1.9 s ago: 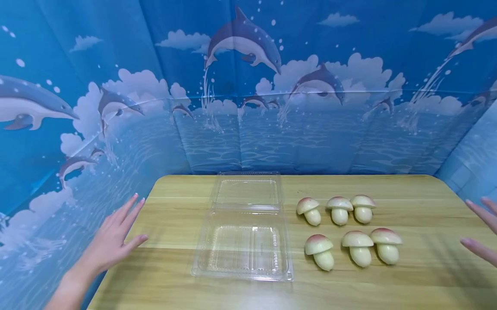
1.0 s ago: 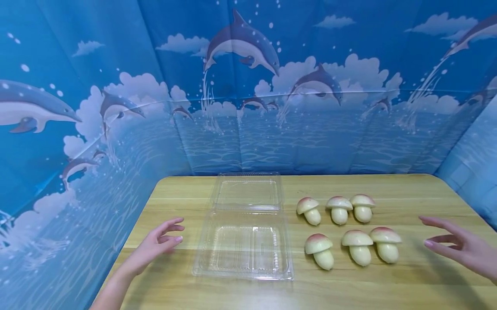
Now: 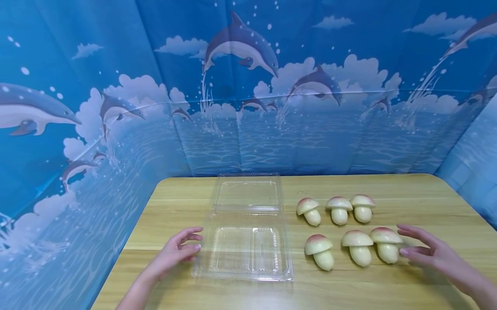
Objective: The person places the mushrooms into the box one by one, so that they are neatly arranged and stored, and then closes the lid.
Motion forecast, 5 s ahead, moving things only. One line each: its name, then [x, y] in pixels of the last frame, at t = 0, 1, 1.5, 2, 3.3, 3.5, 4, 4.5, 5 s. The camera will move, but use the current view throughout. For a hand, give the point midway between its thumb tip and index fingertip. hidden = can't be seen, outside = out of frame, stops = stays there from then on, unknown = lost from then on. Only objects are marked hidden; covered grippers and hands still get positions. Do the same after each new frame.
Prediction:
cream mushroom with reddish cap: [387, 245] [386, 243] [385, 243] [387, 243] [384, 231] [378, 227] [353, 225] [338, 220] [317, 214]
right hand: [406, 237] [396, 237] [395, 235] [399, 237] [396, 224] [388, 219] [364, 217] [348, 211] [326, 207]

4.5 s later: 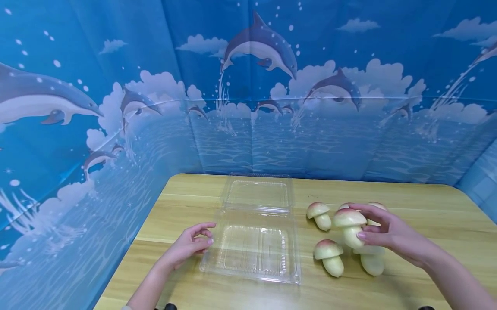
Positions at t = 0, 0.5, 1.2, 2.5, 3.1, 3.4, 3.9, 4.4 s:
cream mushroom with reddish cap: [351, 226] [329, 219] [300, 218] [262, 219] [247, 218] [241, 220] [234, 223] [232, 227]
right hand: [362, 218] [339, 212] [309, 213] [270, 214] [255, 212] [248, 215] [241, 218] [239, 224]

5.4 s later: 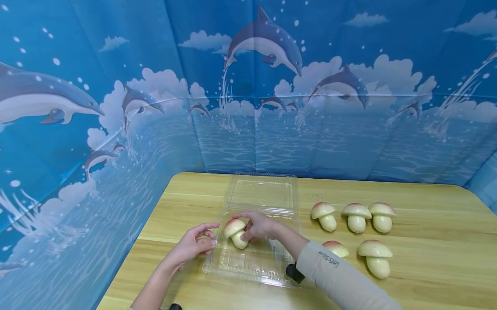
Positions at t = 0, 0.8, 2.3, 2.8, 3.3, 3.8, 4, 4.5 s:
right hand: [245, 228] [245, 226] [269, 213] [290, 206] [315, 207] [345, 215] [353, 217] [378, 227]

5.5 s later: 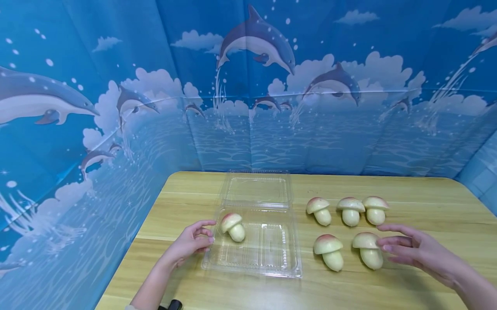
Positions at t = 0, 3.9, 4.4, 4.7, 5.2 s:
cream mushroom with reddish cap: [369, 250] hidden [365, 234] [358, 232] [340, 229]

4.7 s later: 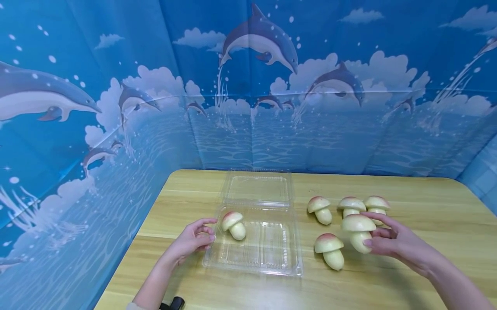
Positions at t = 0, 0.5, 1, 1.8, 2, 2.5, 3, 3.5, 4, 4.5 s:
cream mushroom with reddish cap: [360, 232] [342, 229] [325, 227] [292, 223] [281, 223] [264, 226] [259, 228] stops
right hand: [374, 226] [356, 223] [337, 220] [303, 217] [291, 217] [273, 221] stops

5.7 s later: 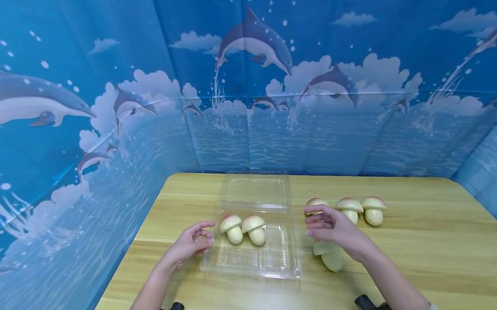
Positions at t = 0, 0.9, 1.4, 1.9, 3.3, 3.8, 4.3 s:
cream mushroom with reddish cap: [329, 255] [329, 255] [329, 255] [326, 252] [309, 230] [299, 223] [288, 224]
right hand: [314, 220] [348, 240] [342, 247] [334, 246] [320, 223] [309, 217] [297, 218]

